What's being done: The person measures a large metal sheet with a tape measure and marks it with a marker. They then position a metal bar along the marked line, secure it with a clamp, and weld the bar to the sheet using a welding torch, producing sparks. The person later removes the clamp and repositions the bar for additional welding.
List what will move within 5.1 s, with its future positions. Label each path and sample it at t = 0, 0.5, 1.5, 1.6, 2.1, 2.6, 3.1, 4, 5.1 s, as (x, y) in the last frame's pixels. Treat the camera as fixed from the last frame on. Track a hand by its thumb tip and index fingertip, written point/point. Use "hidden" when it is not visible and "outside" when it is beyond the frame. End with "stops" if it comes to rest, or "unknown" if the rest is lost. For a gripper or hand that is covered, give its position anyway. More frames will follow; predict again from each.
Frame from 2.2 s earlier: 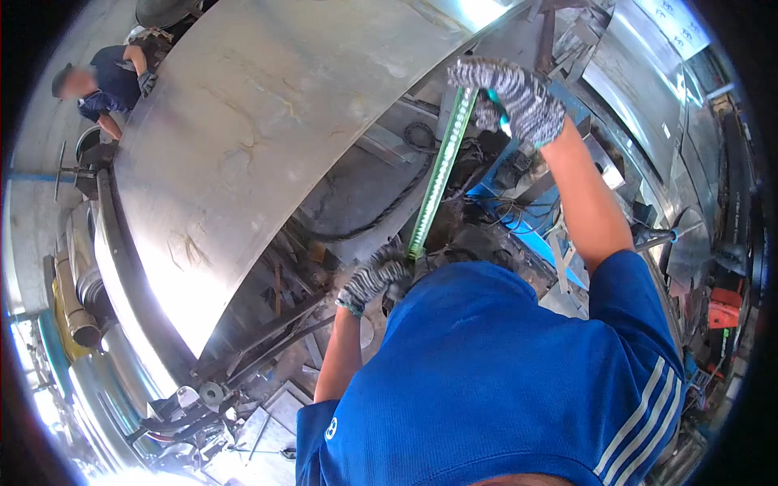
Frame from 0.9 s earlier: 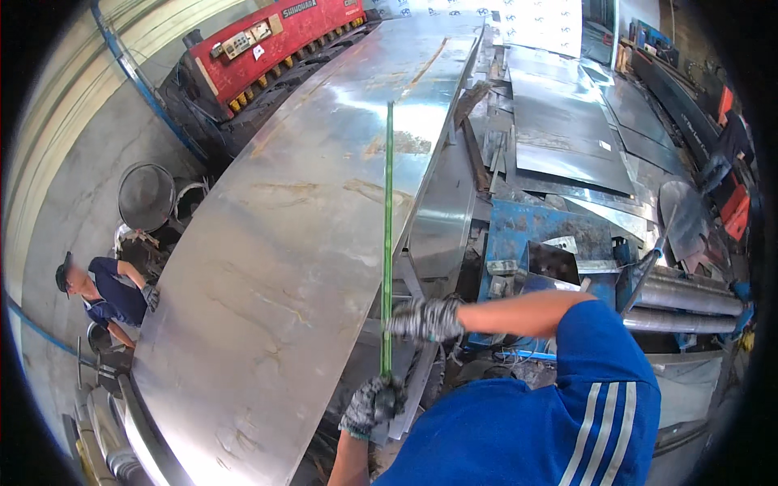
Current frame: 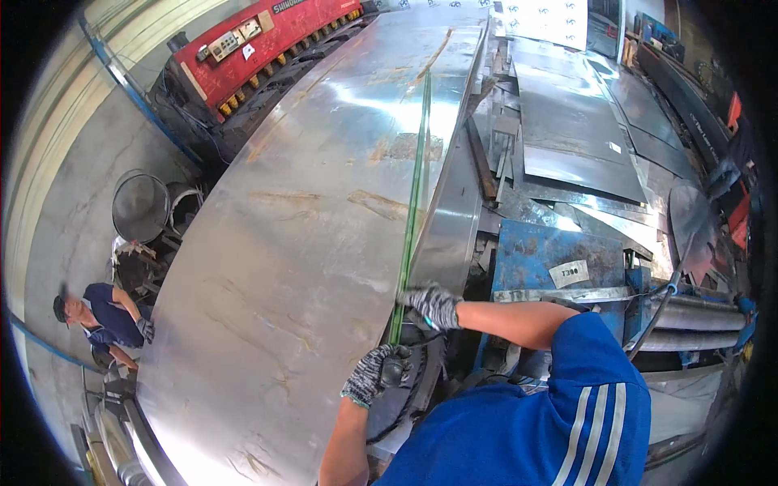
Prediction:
tape measure with green blade: (394, 366) (372, 389) (363, 388) (358, 405) (374, 333) (381, 289) (378, 282) (383, 308) outside
teal marker pen: hidden (416, 313) (430, 234) (432, 211) (443, 281) hidden hidden hidden (464, 275)
left hand: (391, 350)/(403, 354) (374, 374)/(385, 377) (364, 375)/(377, 375) (360, 387)/(374, 387) (375, 309)/(390, 313) (386, 265)/(398, 265) (381, 258)/(394, 260) (393, 303)/(402, 290) outside
right hand: (399, 299)/(400, 296) (387, 282)/(390, 290) (416, 194)/(413, 203) (419, 184)/(416, 193) (433, 238)/(423, 252) (450, 274)/(441, 257) (441, 287)/(440, 287) (439, 300)/(439, 302) (440, 260)/(436, 266)

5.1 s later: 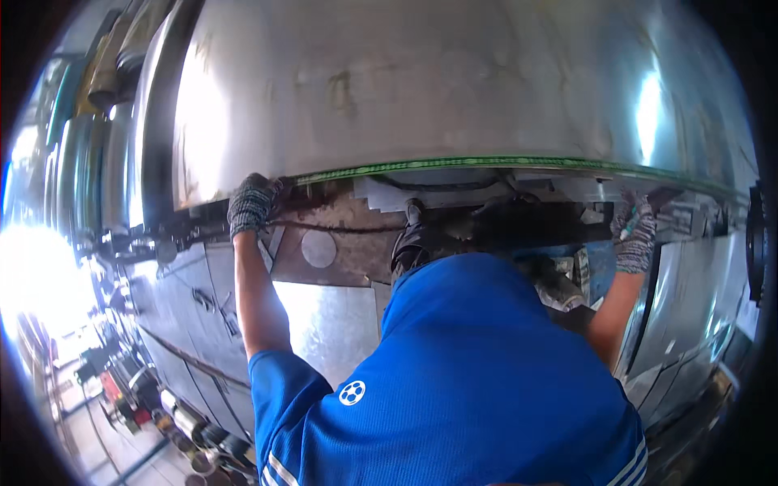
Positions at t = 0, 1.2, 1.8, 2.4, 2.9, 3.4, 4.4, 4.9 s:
tape measure with green blade: (272, 192) (238, 196) (236, 194) (239, 196) (240, 198) (241, 198) stops
teal marker pen: (631, 224) (486, 114) (358, 124) (313, 146) (307, 159) (310, 163) (314, 163) (328, 156)
left hand: (284, 183)/(266, 189) (244, 189)/(230, 196) (238, 190)/(232, 193) (243, 194)/(237, 194) (242, 196)/(238, 195) (243, 195)/(239, 195) stops
right hand: (640, 194)/(631, 189) (490, 89)/(480, 91) (352, 119)/(355, 116) (303, 155)/(308, 138) (299, 166)/(301, 152) (301, 170)/(304, 156) (303, 168)/(309, 156) (321, 153)/(328, 147)

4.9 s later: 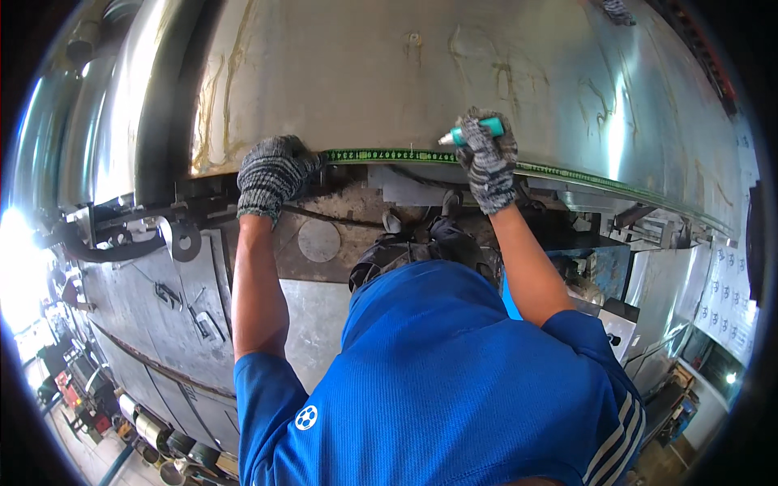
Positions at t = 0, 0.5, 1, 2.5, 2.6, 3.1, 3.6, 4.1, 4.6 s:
tape measure with green blade: (309, 164) (295, 150) (303, 145) (531, 121) (536, 122) (488, 111) (373, 105) (397, 86) (463, 75)
teal marker pen: (473, 131) (526, 196) (560, 164) hidden (653, 164) (640, 157) (626, 150) (596, 175) (715, 189)
left hand: (315, 157)/(300, 154) (302, 148)/(293, 142) (302, 138)/(291, 131) (551, 135)/(538, 111) (560, 135)/(548, 110) (483, 116)/(471, 96) (379, 108)/(367, 93) (371, 92)/(354, 83) (365, 92)/(347, 75)
right hand: (467, 126)/(471, 122) (539, 171)/(530, 169) (577, 141)/(567, 145) (654, 154)/(647, 155) (656, 150)/(648, 151) (644, 139)/(636, 143) (619, 147)/(625, 139) (596, 181)/(603, 171) (713, 180)/(720, 178)

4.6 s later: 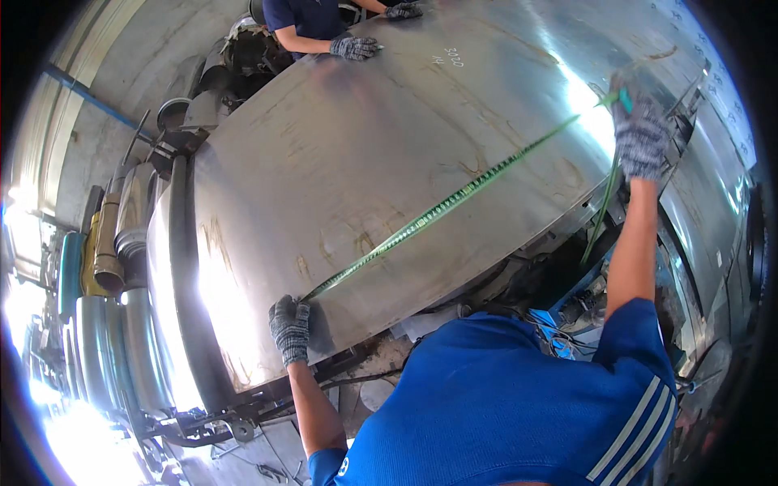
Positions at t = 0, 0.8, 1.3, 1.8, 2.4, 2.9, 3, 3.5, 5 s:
tape measure with green blade: (299, 306) (289, 295) (301, 215) (337, 238) (419, 354) (439, 402) (440, 416) (522, 428) (602, 391)
teal marker pen: (625, 101) (474, 165) (483, 168) (482, 167) (500, 220) (524, 355) (534, 380) (598, 426) hidden
left hand: (305, 305)/(289, 299) (295, 293)/(277, 294) (311, 209)/(290, 208) (345, 239)/(339, 234) (410, 347)/(418, 330) (424, 381)/(433, 372) (428, 387)/(438, 377) (510, 398)/(522, 381) (474, 391)/(465, 379)
right hand: (613, 97)/(618, 80) (467, 166)/(472, 144) (478, 170)/(480, 162) (475, 170)/(479, 162) (473, 218)/(470, 226) (492, 330)/(492, 327) (505, 347)/(508, 339) (570, 397)/(576, 380) (584, 393)/(586, 391)

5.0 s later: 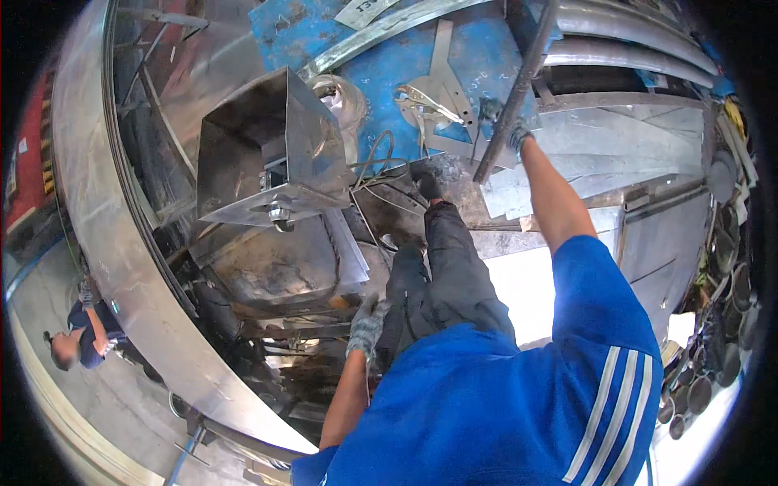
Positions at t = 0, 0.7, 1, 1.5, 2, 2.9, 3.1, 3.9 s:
tape measure with green blade: (491, 111) (484, 85) (484, 85) (484, 85) (484, 85) hidden hidden hidden
triangular metal square: (450, 97) (447, 101) (449, 109) (463, 169) (455, 180) (411, 349) (377, 422) (233, 437)
pair of locking pliers: (427, 107) (427, 107) (427, 107) (427, 107) (416, 133) (351, 335) (310, 421) (300, 478)
left hand: (388, 303)/(381, 297) (382, 319)/(381, 311) (390, 311)/(386, 303) (406, 274)/(409, 262) (431, 149)/(427, 153) (377, 324)/(374, 319) (345, 393)/(346, 386) (309, 459)/(317, 457)
right hand: (492, 122)/(493, 115) (490, 160)/(494, 150) (491, 179)/(496, 165) (507, 230)/(512, 217) (497, 249)/(502, 232) (517, 311)/(526, 294) (479, 346)/(485, 330) (243, 434)/(213, 415)

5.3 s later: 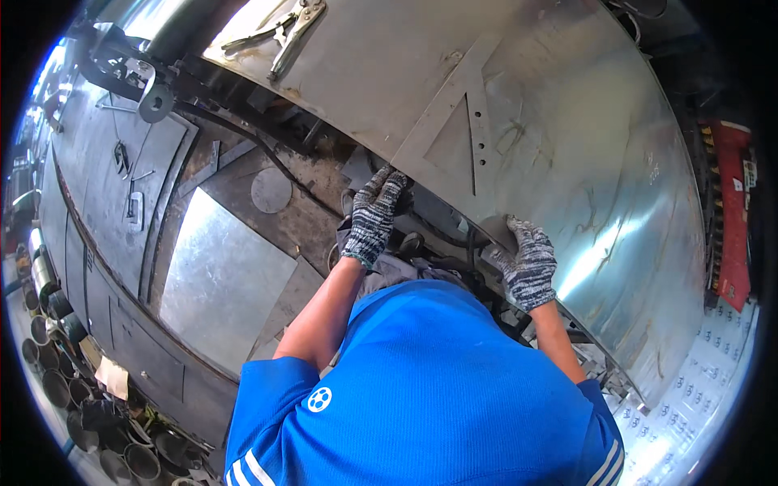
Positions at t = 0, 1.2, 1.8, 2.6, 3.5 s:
triangular metal square: (452, 140) (447, 140) (446, 142) (445, 138) (437, 132)
left hand: (396, 179)/(400, 171) (393, 181)/(396, 172) (393, 181)/(397, 174) (421, 160)/(416, 153) (406, 149)/(396, 138)

